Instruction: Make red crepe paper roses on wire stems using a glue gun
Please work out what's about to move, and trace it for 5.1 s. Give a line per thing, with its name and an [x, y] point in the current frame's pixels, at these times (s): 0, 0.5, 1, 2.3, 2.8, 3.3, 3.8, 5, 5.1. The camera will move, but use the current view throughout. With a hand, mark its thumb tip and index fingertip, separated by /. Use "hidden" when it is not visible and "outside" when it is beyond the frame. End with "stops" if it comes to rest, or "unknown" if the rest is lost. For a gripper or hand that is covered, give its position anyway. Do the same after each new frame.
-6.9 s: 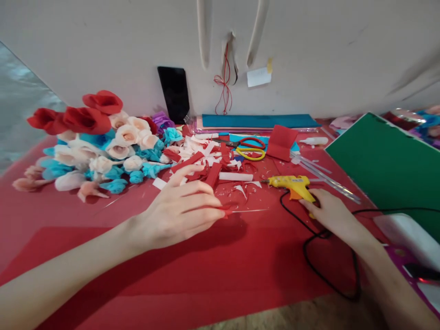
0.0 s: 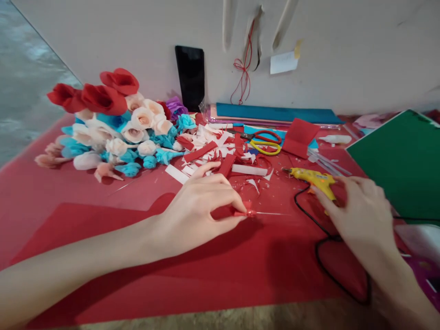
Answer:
red crepe paper rosebud on wire stem: [244, 214] [253, 229] [254, 229] [257, 232] [260, 232] [260, 233] [258, 228] [258, 216] [258, 216]
left hand: [244, 211]/[242, 215] [250, 224]/[250, 230] [251, 228]/[251, 233] [250, 233]/[253, 241] [251, 240]/[255, 243] [251, 240]/[257, 248] [252, 234]/[270, 198] [255, 230]/[258, 220] [255, 230]/[258, 220]
right hand: [317, 192]/[332, 185] [282, 254]/[265, 246] unknown

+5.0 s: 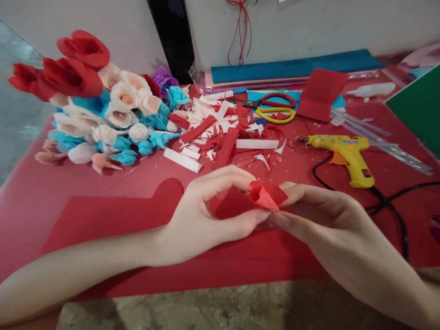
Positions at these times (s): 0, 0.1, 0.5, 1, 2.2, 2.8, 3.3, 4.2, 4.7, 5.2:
red crepe paper rosebud on wire stem: [267, 196] [267, 196] [268, 195] [266, 195] [267, 195] [262, 205] [257, 204] [259, 209] [256, 207] [251, 203]
left hand: [264, 214]/[268, 202] [265, 214]/[267, 202] [262, 215]/[269, 205] [264, 213]/[270, 203] [261, 213]/[274, 201] [271, 224]/[286, 210] [263, 219]/[278, 203] [269, 226]/[282, 213] [267, 222]/[278, 209] [261, 215]/[272, 201]
right hand: [270, 218]/[273, 209] [271, 217]/[274, 208] [267, 217]/[270, 209] [269, 219]/[269, 212] [273, 220]/[274, 214] [274, 226]/[281, 230] [280, 220]/[279, 212] [291, 216]/[292, 224] [299, 217]/[290, 221] [294, 243]/[286, 219]

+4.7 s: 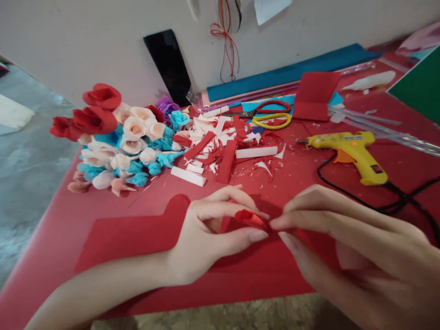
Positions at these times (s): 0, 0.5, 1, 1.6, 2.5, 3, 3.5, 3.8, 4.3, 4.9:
red crepe paper rosebud on wire stem: [250, 219] [245, 216] [249, 220] [250, 220] [260, 218] [262, 220] stops
left hand: [263, 233]/[270, 220] [257, 227]/[263, 213] [261, 233]/[272, 221] [261, 234]/[272, 223] [271, 237]/[274, 231] [273, 239]/[276, 233] [274, 240]/[277, 233] [274, 241]/[275, 233] [272, 242]/[274, 234] [274, 242]/[272, 242]
right hand: [291, 227]/[280, 232] [287, 253]/[276, 230] [302, 244]/[279, 234] [305, 236]/[275, 238] [270, 220]/[277, 227] [270, 230]/[279, 231] [269, 229]/[277, 229] [265, 228]/[274, 228] [277, 225]/[283, 227] [284, 221]/[290, 239]

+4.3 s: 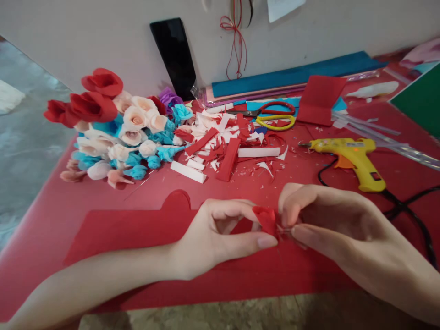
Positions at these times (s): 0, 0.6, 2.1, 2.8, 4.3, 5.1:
red crepe paper rosebud on wire stem: [266, 220] [266, 223] [257, 216] [259, 215] [249, 187] [246, 207]
left hand: [276, 243]/[280, 235] [279, 244]/[277, 243] [274, 232]/[267, 223] [273, 230]/[270, 231] [258, 196]/[256, 171] [254, 218]/[254, 208]
right hand: [284, 226]/[290, 229] [292, 223]/[298, 241] [320, 141]/[310, 147] [290, 221]/[278, 224] [306, 153]/[304, 159] [279, 215]/[271, 223]

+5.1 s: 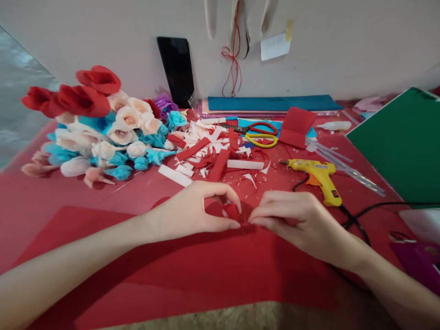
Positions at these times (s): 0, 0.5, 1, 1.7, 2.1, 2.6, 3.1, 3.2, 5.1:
red crepe paper rosebud on wire stem: [232, 213] [220, 221] hidden hidden hidden [227, 204] stops
left hand: [238, 223]/[238, 214] [231, 233]/[230, 229] [248, 211]/[249, 203] [267, 208]/[273, 215] [258, 191]/[257, 197] [247, 169]/[248, 175] [250, 165]/[253, 171] [248, 163]/[252, 168] [234, 169]/[236, 166]
right hand: [259, 221]/[252, 228] [283, 173]/[282, 171] [259, 205]/[260, 187] [269, 208]/[272, 189] [272, 204]/[278, 190] [285, 183]/[279, 183] [288, 183]/[278, 181] [288, 184]/[277, 180] [297, 191]/[280, 234]

